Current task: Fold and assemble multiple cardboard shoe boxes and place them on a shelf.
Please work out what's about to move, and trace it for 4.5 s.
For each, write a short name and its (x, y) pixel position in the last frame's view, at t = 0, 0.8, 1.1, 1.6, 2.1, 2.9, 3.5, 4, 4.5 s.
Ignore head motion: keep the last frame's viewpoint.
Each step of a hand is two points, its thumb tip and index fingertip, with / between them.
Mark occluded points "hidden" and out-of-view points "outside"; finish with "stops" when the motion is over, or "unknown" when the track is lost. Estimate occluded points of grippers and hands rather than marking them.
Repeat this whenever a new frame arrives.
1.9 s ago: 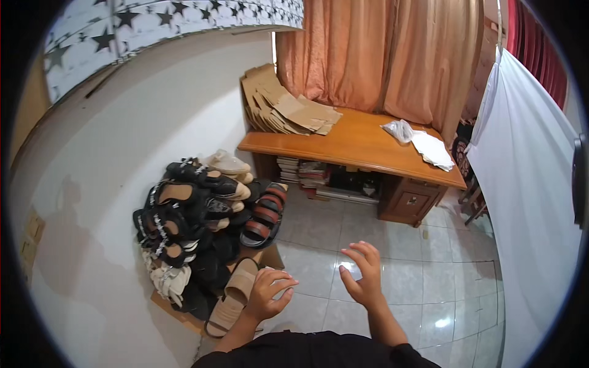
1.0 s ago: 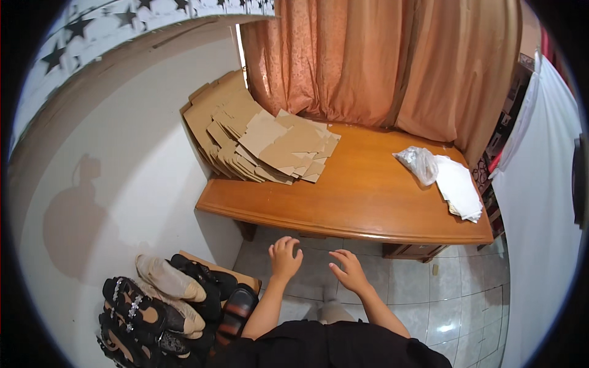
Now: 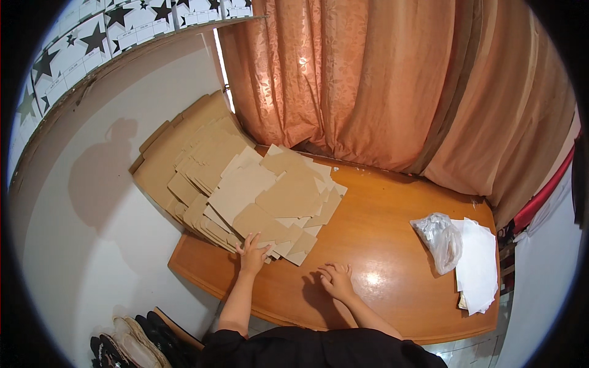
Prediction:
brown cardboard shoe box: (279, 204) (321, 240) (360, 259) (354, 287) (379, 267) (360, 295) (354, 297) (369, 292) (374, 291)
left hand: (266, 255)/(270, 247) (228, 232)/(236, 229) (281, 253)/(286, 256) (312, 221)/(330, 228) (333, 239)/(340, 249) (330, 251)/(335, 241) (343, 242)/(342, 256) (330, 267)/(338, 255) (342, 276)/(346, 251)
right hand: (322, 278)/(320, 270) (408, 256)/(408, 250) (406, 270)/(395, 263) (417, 281)/(409, 274) (422, 279)/(415, 283) (405, 307)/(397, 304) (406, 300)/(399, 305) (409, 304)/(415, 300) (416, 312)/(420, 303)

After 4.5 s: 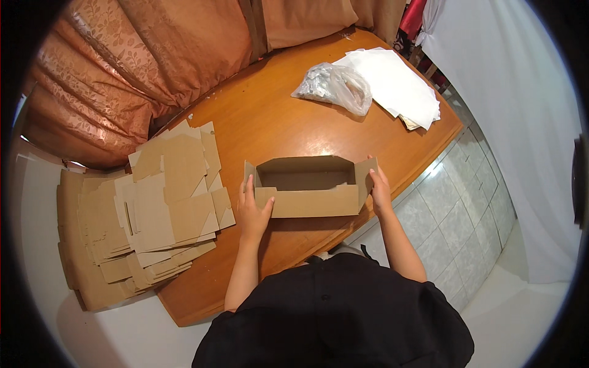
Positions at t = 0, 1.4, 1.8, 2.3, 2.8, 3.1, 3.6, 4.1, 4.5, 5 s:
brown cardboard shoe box: (309, 188) (301, 185) (301, 189) (303, 188) (303, 186) (302, 188) (304, 187) (295, 168) (298, 176) (297, 178)
left hand: (272, 199)/(251, 176) (278, 204)/(269, 185) (274, 200)/(254, 180) (274, 193)/(249, 162) (273, 192)/(251, 168) (269, 183)/(250, 167) (280, 184)/(253, 160) (226, 166)/(242, 167) (256, 209)/(252, 194) (264, 217)/(254, 204)
right hand: (372, 169)/(368, 156) (332, 183)/(343, 156) (333, 182)/(343, 158) (340, 179)/(347, 158) (338, 177)/(344, 157) (334, 181)/(342, 158) (335, 183)/(345, 156) (374, 139)/(355, 145) (360, 181)/(359, 186) (356, 206)/(357, 199)

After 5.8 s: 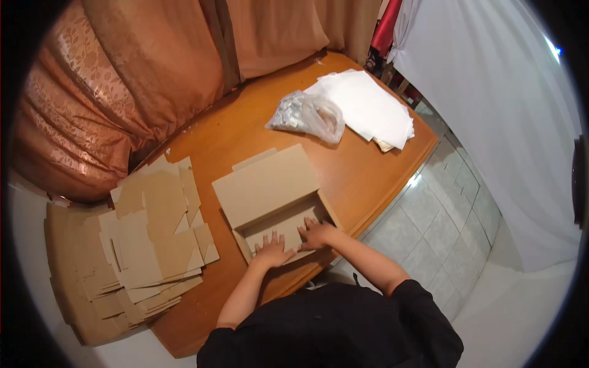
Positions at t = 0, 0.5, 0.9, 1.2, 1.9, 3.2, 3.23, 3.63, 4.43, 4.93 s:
brown cardboard shoe box: (274, 207) (281, 189) (298, 170) (305, 162) stops
white paper sheet: (370, 108) (370, 108) (370, 108) (372, 109) (400, 103) (316, 174) (316, 173) (320, 171) (310, 183) (317, 187)
right hand: (298, 250)/(300, 226) (307, 229)/(308, 205) (356, 147)/(350, 143) (367, 143)/(365, 137) (419, 145)/(418, 139) (354, 167)/(361, 169) (353, 168)/(360, 169) (360, 164)/(361, 152) (369, 179)/(371, 169) (358, 197)/(356, 176)

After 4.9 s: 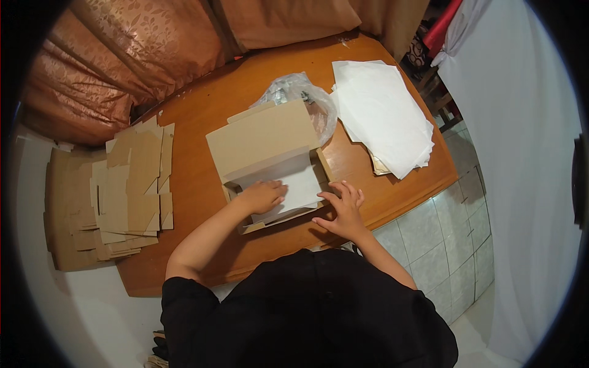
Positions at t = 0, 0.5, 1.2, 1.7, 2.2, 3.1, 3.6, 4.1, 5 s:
brown cardboard shoe box: (271, 164) (271, 165) (269, 164) (269, 164) (269, 164) (237, 170) (237, 172) (241, 173) (256, 181)
white paper sheet: (285, 189) (286, 189) (285, 186) (281, 189) (282, 193) (259, 202) stops
clear plastic bag of sachets: (304, 101) (304, 101) (304, 101) (304, 101) (304, 101) (304, 101) (290, 110) (295, 112) (286, 121)
left hand: (282, 202)/(287, 189) (278, 197)/(283, 185) (268, 210)/(261, 206) (252, 195)/(247, 186) (260, 185)/(262, 179) (232, 211)/(228, 203) (292, 210)/(287, 201) (294, 210)/(289, 204) (247, 238)/(239, 234)
right hand: (316, 220)/(322, 196) (308, 209)/(307, 202) (319, 187)/(313, 181) (317, 175)/(321, 172) (302, 170)/(291, 157) (289, 148)/(288, 136) (288, 142)/(285, 131) (300, 127)/(298, 121) (290, 134)/(302, 114)

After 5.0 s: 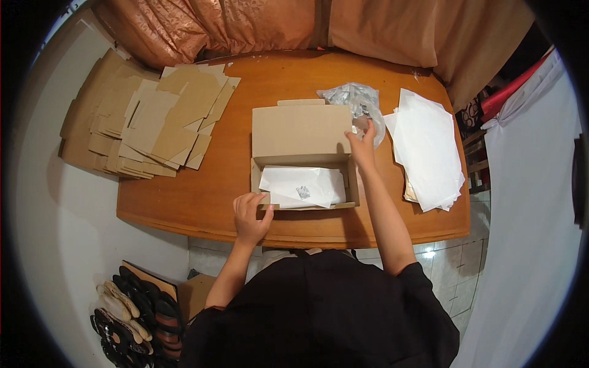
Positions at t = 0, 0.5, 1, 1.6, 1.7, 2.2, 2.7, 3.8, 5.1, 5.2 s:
brown cardboard shoe box: (304, 156) (302, 182) (294, 181) (305, 184) (305, 185) (304, 178) (269, 201) outside hidden hidden
left hand: (271, 204)/(267, 197) (264, 206)/(255, 198) (244, 194)/(249, 188) (270, 199)/(246, 185) (274, 204)/(248, 189) (288, 205)/(285, 199) (256, 236)/(254, 219) outside unknown
right hand: (347, 130)/(363, 119) (346, 161)/(357, 141) (326, 202)/(356, 169) (336, 213)/(345, 195) (337, 216)/(345, 197) (350, 167)/(357, 153) (310, 235)/(312, 211) outside unknown

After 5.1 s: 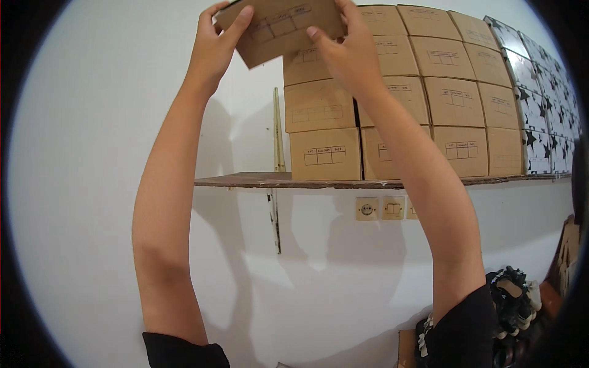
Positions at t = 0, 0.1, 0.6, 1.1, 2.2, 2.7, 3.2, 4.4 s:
brown cardboard shoe box: (283, 26) (277, 31) (289, 36) (308, 31) hidden hidden hidden hidden
left hand: (248, 12)/(229, 9) (254, 17)/(225, 9) (249, 19)/(246, 7) (282, 42)/(277, 34) outside outside unknown
right hand: (315, 26)/outside (309, 28)/outside (316, 24)/outside (325, 54)/(338, 31) (429, 359)/(438, 349) unknown

